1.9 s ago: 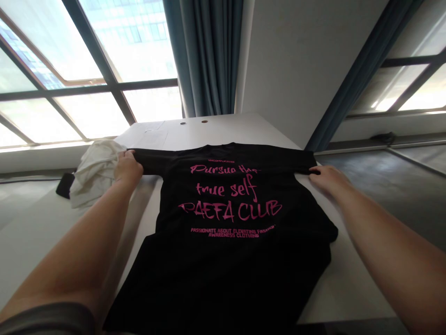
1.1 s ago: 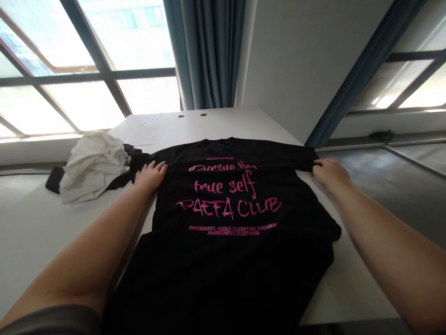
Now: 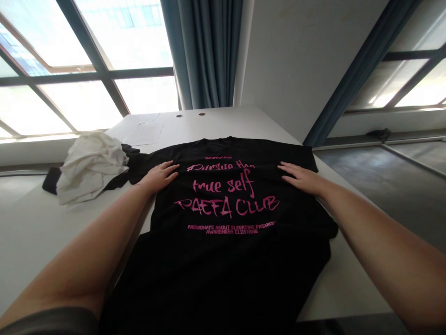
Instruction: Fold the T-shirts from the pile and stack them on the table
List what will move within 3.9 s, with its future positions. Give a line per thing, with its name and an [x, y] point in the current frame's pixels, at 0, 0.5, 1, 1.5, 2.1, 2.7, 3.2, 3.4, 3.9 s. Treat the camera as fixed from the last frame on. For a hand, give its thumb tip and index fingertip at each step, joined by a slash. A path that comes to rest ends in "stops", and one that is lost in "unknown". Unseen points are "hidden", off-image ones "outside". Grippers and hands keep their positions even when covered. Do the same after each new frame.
black T-shirt with pink lettering: [226, 213] [228, 215] [229, 229] [232, 232] [225, 223] [230, 219] [232, 226] stops
left hand: [176, 173]/[178, 165] [182, 250]/[190, 232] [170, 254]/[169, 256] [177, 259]/[179, 248] [172, 249]/[182, 224] [213, 151]/[206, 145] [209, 143]/[203, 139] [209, 143]/[203, 139] [214, 141]/[214, 138]
right hand: [282, 177]/[276, 167] [274, 238]/[262, 223] [327, 274]/[328, 275] [315, 264]/[294, 247] [263, 229]/[249, 207] [227, 151]/[231, 145] [231, 143]/[236, 138] [233, 142]/[236, 138] [221, 146]/[222, 140]

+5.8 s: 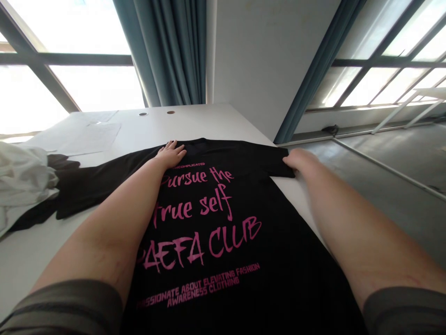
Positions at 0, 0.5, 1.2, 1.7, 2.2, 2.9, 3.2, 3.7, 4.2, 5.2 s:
left hand: [185, 150]/[184, 145] [185, 150]/[184, 146] [185, 150]/[184, 145] [211, 161]/[216, 152] [215, 164]/[218, 156] [209, 158]/[205, 149] [201, 153]/[193, 146] [99, 184]/[88, 182] [75, 181]/[69, 173] [77, 168]/[68, 146]
right hand: [285, 159]/[288, 162] [286, 145]/[282, 140] [224, 177]/[218, 164] [226, 173]/[218, 162] [230, 160]/[236, 150] [210, 151]/[209, 145] stops

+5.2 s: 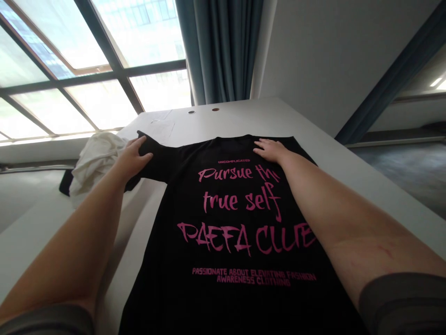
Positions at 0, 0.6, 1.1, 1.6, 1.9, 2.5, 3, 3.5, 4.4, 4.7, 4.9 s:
left hand: [151, 155]/[146, 137] [198, 171]/[196, 160] [190, 146]/[188, 146] [189, 142]/[187, 141] [215, 149]/[211, 145] [217, 143]/[214, 138] [217, 143]/[212, 140] [200, 165]/[191, 156] [205, 148]/[193, 144] [201, 146]/[191, 143] [192, 148]/[188, 144]

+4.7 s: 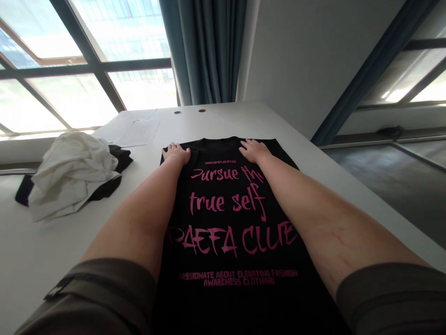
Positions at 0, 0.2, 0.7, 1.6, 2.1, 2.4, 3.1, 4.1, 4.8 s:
black T-shirt with pink lettering: [233, 237] [232, 237] [231, 239] [232, 240] [231, 240] [230, 240] [233, 242] [235, 271] [234, 266]
left hand: [188, 147]/[177, 144] [178, 149]/[174, 146] [167, 152]/[164, 151] [197, 152]/[193, 150] [201, 150]/[199, 147] [200, 151]/[197, 145] [152, 263]/[153, 229] outside/[112, 307] outside
right hand: [240, 148]/[241, 141] [240, 148]/[241, 142] [241, 149]/[242, 143] [241, 149]/[241, 143] [238, 148]/[240, 142] [238, 148]/[240, 141] [258, 208]/[248, 189] [419, 327]/[386, 272] [405, 297]/[390, 273]

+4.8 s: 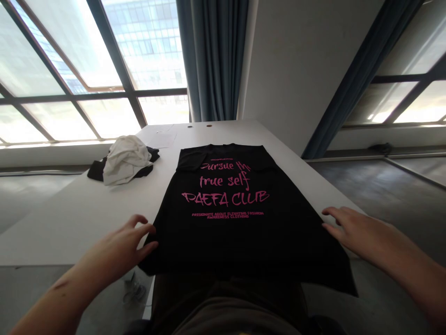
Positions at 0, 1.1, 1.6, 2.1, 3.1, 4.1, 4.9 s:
black T-shirt with pink lettering: [226, 203] [228, 204] [226, 205] [228, 204] [222, 197] [244, 201] [245, 202]
left hand: [156, 239]/[155, 234] [222, 224]/[235, 208] [218, 201]/[219, 190] [211, 199]/[210, 187] [146, 253]/[148, 251] [228, 252]/[224, 251] [227, 273]/[243, 250]
right hand: [323, 222]/[321, 215] [234, 190]/[230, 180] [207, 164]/[210, 156] [208, 159]/[211, 153] [176, 165]/[176, 156] [220, 157]/[222, 153] [200, 170]/[202, 162]

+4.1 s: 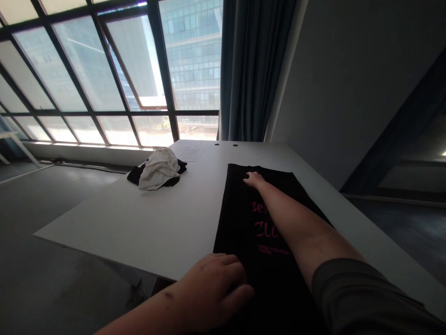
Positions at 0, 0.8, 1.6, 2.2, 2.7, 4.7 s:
black T-shirt with pink lettering: [268, 233] [269, 234] [264, 230] [270, 237] [264, 239] [252, 228]
left hand: [249, 293]/[244, 290] [242, 318]/[264, 295] [232, 267]/[247, 264] [225, 206]/[228, 197] [231, 181]/[231, 176] [235, 163]/[233, 161]
right hand: [244, 179]/[247, 174] [223, 189]/[225, 180] [224, 173]/[228, 168] [293, 182]/[290, 180] [297, 191]/[293, 185] [281, 178]/[280, 172]

